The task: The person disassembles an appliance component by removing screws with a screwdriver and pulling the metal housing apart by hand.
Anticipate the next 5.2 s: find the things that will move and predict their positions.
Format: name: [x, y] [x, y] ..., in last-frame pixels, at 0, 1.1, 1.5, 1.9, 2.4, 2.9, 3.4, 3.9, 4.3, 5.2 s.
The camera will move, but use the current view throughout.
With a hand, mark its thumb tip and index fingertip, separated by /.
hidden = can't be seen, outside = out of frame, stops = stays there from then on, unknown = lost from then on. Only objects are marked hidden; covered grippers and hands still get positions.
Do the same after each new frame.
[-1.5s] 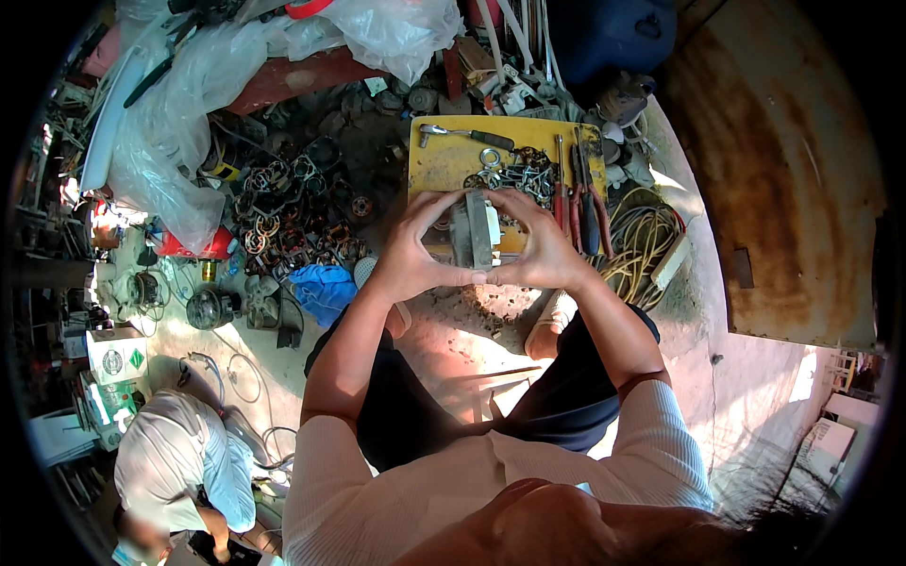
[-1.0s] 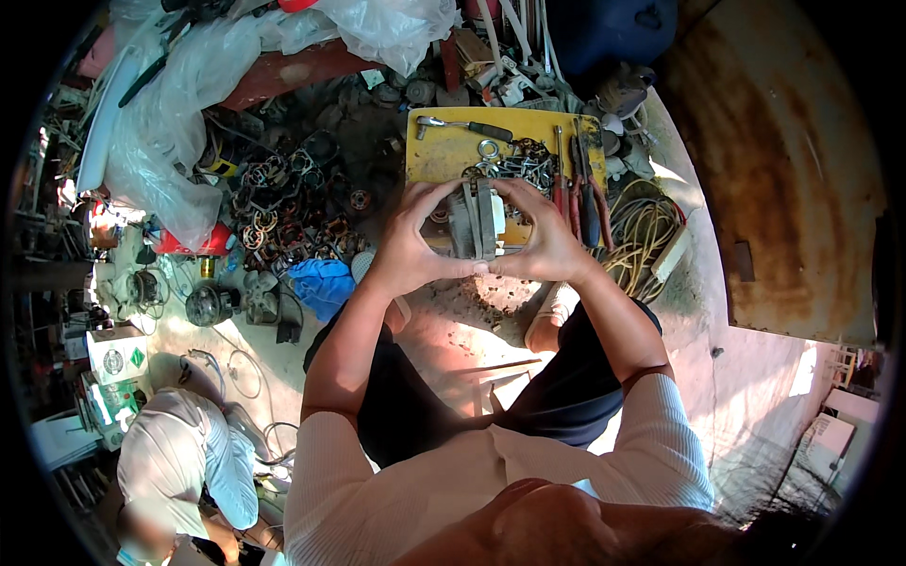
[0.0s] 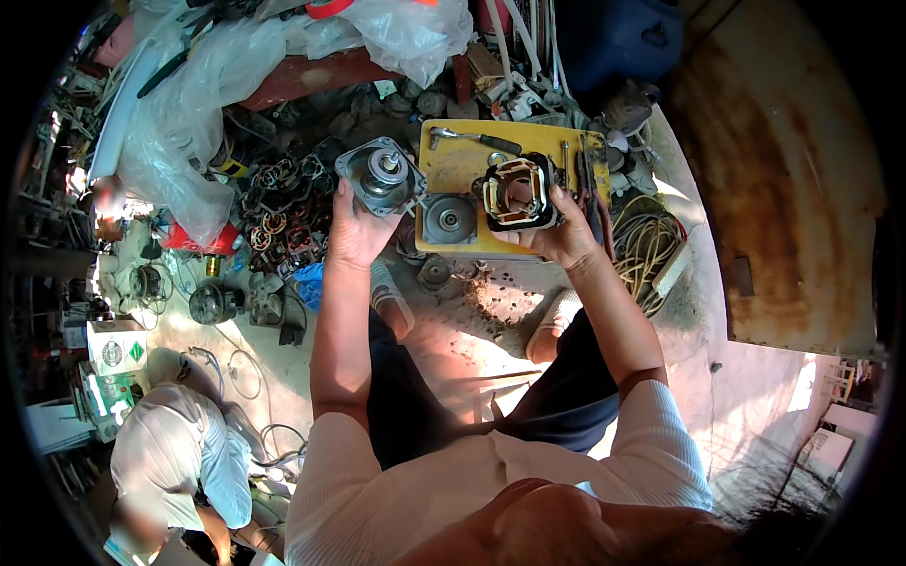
square metal motor end cover with mounting lugs: [379, 180] [207, 216] [215, 210] [311, 165] [446, 202] [494, 252] [514, 337] [510, 367] [505, 383] [469, 323]
motor stator with copper windings: [518, 194] [365, 234] hidden hidden hidden hidden hidden hidden hidden hidden
cylindrical motor rotor with shaft: [386, 170] [195, 208] [205, 200] [315, 150] [465, 201] [516, 259] [525, 340] [525, 362] [528, 372] [554, 316]
left hand: [335, 180]/[381, 148] [171, 244]/[200, 189] [177, 239]/[207, 185] [262, 180]/[320, 135] [438, 224]/[446, 150] [500, 300]/[506, 202] [501, 387]/[534, 309] [509, 393]/[526, 345] [510, 399]/[524, 355] [488, 356]/[490, 276]
right hand: [552, 185]/[504, 176] [361, 224]/[365, 240] [355, 289]/[355, 283] [442, 193]/[435, 184] [512, 186]/[493, 182] [504, 286]/[503, 259] [504, 361]/[494, 355] [512, 381]/[512, 383] [516, 390]/[519, 382] [541, 337]/[540, 313]

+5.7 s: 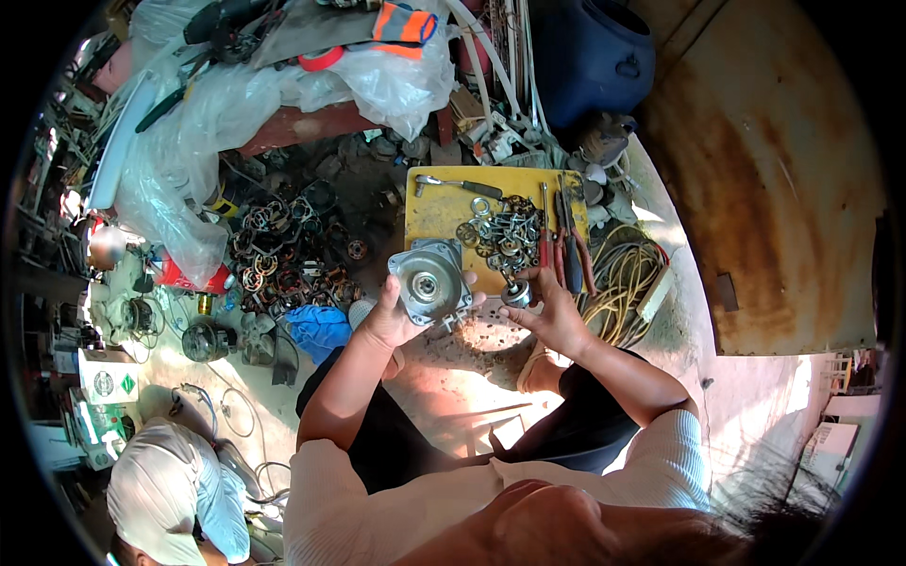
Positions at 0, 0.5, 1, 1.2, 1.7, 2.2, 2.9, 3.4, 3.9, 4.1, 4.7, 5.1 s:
square metal motor end cover with mounting lugs: [429, 283] [342, 213] [327, 216] [333, 213] [328, 221] [371, 221] [404, 231] [428, 244] [433, 246] [437, 246] [430, 256] [438, 255]
cylindrical motor rotor with shaft: [517, 293] [425, 75] [324, 4] [323, 1] hidden hidden hidden hidden hidden hidden hidden hidden
long screwdriver with dark handle: [571, 252] [571, 252] [571, 252] [571, 252] [571, 252] [566, 248] [580, 257] [501, 318] [501, 320] [501, 323] [484, 345] [484, 339]
left hand: [382, 273]/[449, 247] [287, 218]/[353, 183] [270, 228]/[325, 181] [274, 224]/[335, 178] [266, 229]/[337, 184] [310, 214]/[386, 190] [358, 204]/[421, 196] [390, 208]/[450, 207] [397, 214]/[452, 208] [404, 219]/[452, 207] [393, 227]/[449, 212] [416, 223]/[459, 215]
right hand: [505, 311]/[522, 277] [416, 100]/[436, 49] [321, 7]/outside [321, 8]/outside [547, 176]/[560, 146] [572, 271]/[580, 262] [586, 272]/[579, 272] [519, 342]/[515, 309] [530, 341]/[514, 318] [532, 338]/[512, 323] [515, 365]/[491, 344] [511, 354]/[494, 323]

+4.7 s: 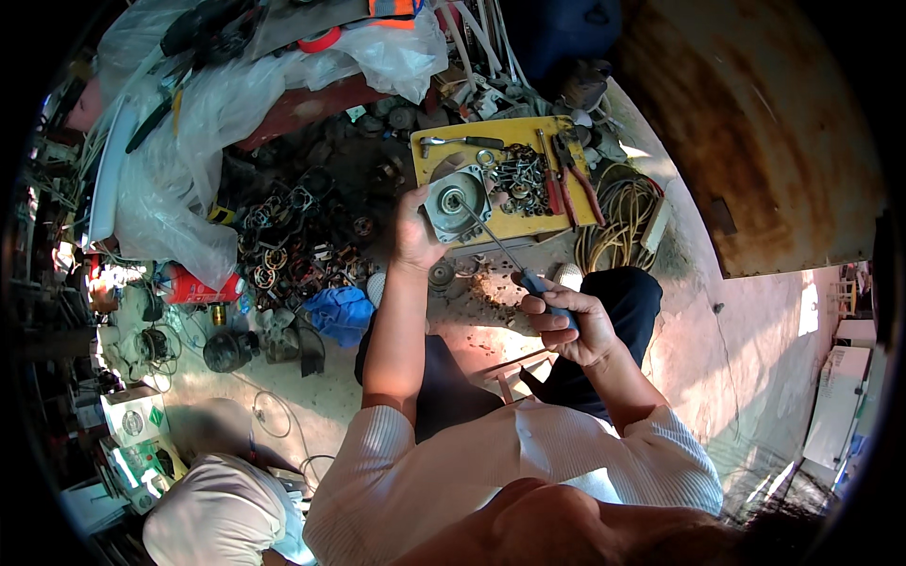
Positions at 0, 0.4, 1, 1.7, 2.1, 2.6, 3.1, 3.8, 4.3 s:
long screwdriver with dark handle: [522, 275] [522, 270] [509, 271] [517, 259] [518, 260] [525, 261] [518, 259] [519, 253] [559, 227]
left hand: [419, 182]/[466, 162] [438, 176]/[475, 164] [436, 177]/[475, 166] [423, 172]/[465, 164] [423, 174]/[466, 161] [437, 176]/[475, 159] [436, 172]/[474, 159] [439, 180]/[469, 175] [433, 165]/[478, 167]
right hand: [551, 291]/[525, 277] [545, 282]/[523, 258] [519, 287]/[508, 262] [528, 274]/[514, 251] [537, 267]/[515, 248] [544, 271]/[524, 250] [527, 275]/[514, 251] [523, 272]/[516, 241] [566, 242]/[558, 215]

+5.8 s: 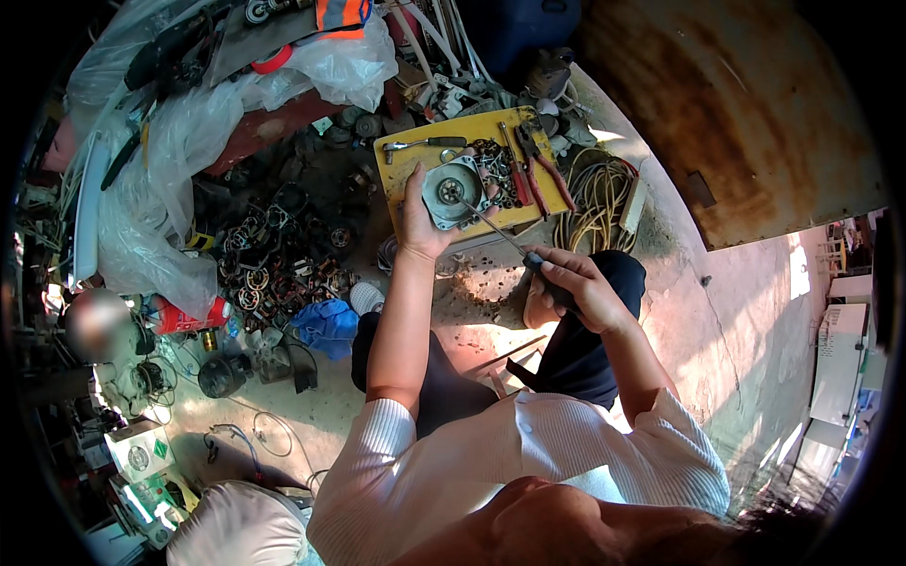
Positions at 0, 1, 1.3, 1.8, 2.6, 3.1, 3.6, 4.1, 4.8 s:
square metal motor end cover with mounting lugs: [453, 192] [472, 198] [465, 192] [469, 190] [474, 204] [471, 213] [464, 205] [473, 219] [465, 210]
long screwdriver with dark handle: [525, 255] [540, 235] [541, 244] [531, 248] [548, 237] [544, 228] [547, 221] [549, 243] [548, 249]
left hand: [414, 162]/[469, 153] [449, 161]/[488, 169] [438, 158]/[479, 162] [441, 166]/[472, 152] [438, 167]/[493, 168] [447, 171]/[495, 182] [433, 166]/[483, 169] [441, 177]/[497, 186] [429, 176]/[477, 169]
right hand: [546, 265]/[526, 253] [551, 246]/[542, 229] [554, 259]/[542, 239] [545, 259]/[530, 241] [566, 257]/[550, 227] [577, 245]/[545, 224] [575, 241]/[549, 217] [572, 255]/[547, 234] [568, 272]/[554, 244]

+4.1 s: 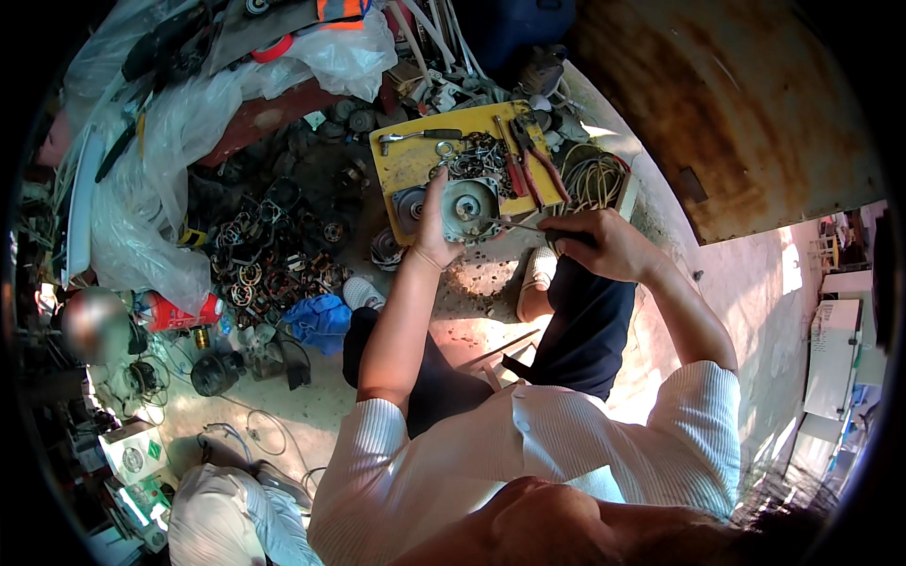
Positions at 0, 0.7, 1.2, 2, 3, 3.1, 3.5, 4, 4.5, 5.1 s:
square metal motor end cover with mounting lugs: [469, 209] [460, 200] [466, 203] [467, 205] [459, 199] [453, 199] [481, 216] [483, 227] [461, 212] [473, 266]
long screwdriver with dark handle: [545, 232] [544, 238] [548, 241] [549, 240] [545, 245] [554, 230] [507, 210] [496, 213] [502, 148] [561, 295]
left hand: [437, 168]/[492, 177] [425, 166]/[472, 160] [435, 170]/[475, 165] [449, 176]/[482, 170] [429, 175]/[459, 162] [421, 173]/[457, 161] [454, 182]/[492, 182] [477, 193]/[506, 195] [430, 181]/[472, 180] [453, 238]/[485, 243]
right hand: [568, 244]/[542, 223] [564, 260]/[549, 232] [568, 261]/[551, 234] [566, 256]/[550, 233] [563, 262]/[551, 233] [567, 253]/[561, 224] [500, 229]/[511, 214] [491, 234]/[507, 227] [489, 165]/[506, 171] [575, 304]/[565, 287]

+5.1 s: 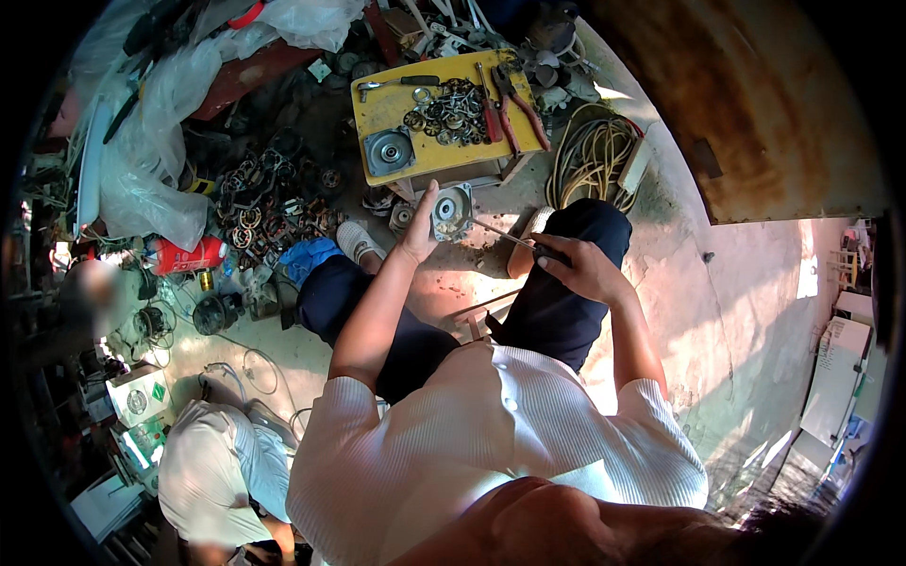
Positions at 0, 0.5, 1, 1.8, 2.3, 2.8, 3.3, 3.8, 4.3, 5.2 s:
square metal motor end cover with mounting lugs: [450, 211] [444, 220] [445, 219] [459, 215] [434, 214] [408, 239] [364, 130] [380, 106] stops
long screwdriver with dark handle: [532, 246] [526, 246] [523, 252] [518, 230] [520, 219] [548, 205] [550, 217] [547, 217] [553, 217] [527, 268]
square metal motor end cover: [388, 151] [388, 151] [388, 151] [388, 151] [388, 151] [388, 151] [388, 151] [388, 151] [377, 178] [410, 220]
left hand: [428, 181]/[464, 189] [425, 199]/[446, 191] [430, 200]/[444, 188] [467, 239]/[469, 193] [454, 220]/[436, 196] [375, 217]/[413, 215] [328, 108]/[359, 110] [351, 116]/[349, 131] [359, 172]/[350, 171] [356, 205]/[409, 176]
right hand: [546, 257]/[538, 239] [535, 261]/[523, 238] [534, 266]/[518, 242] [524, 237]/[522, 229] [532, 231]/[529, 216] [560, 220]/[562, 205] [560, 231]/[561, 217] [557, 229]/[558, 216] [565, 233]/[564, 213] [544, 291]/[530, 257]

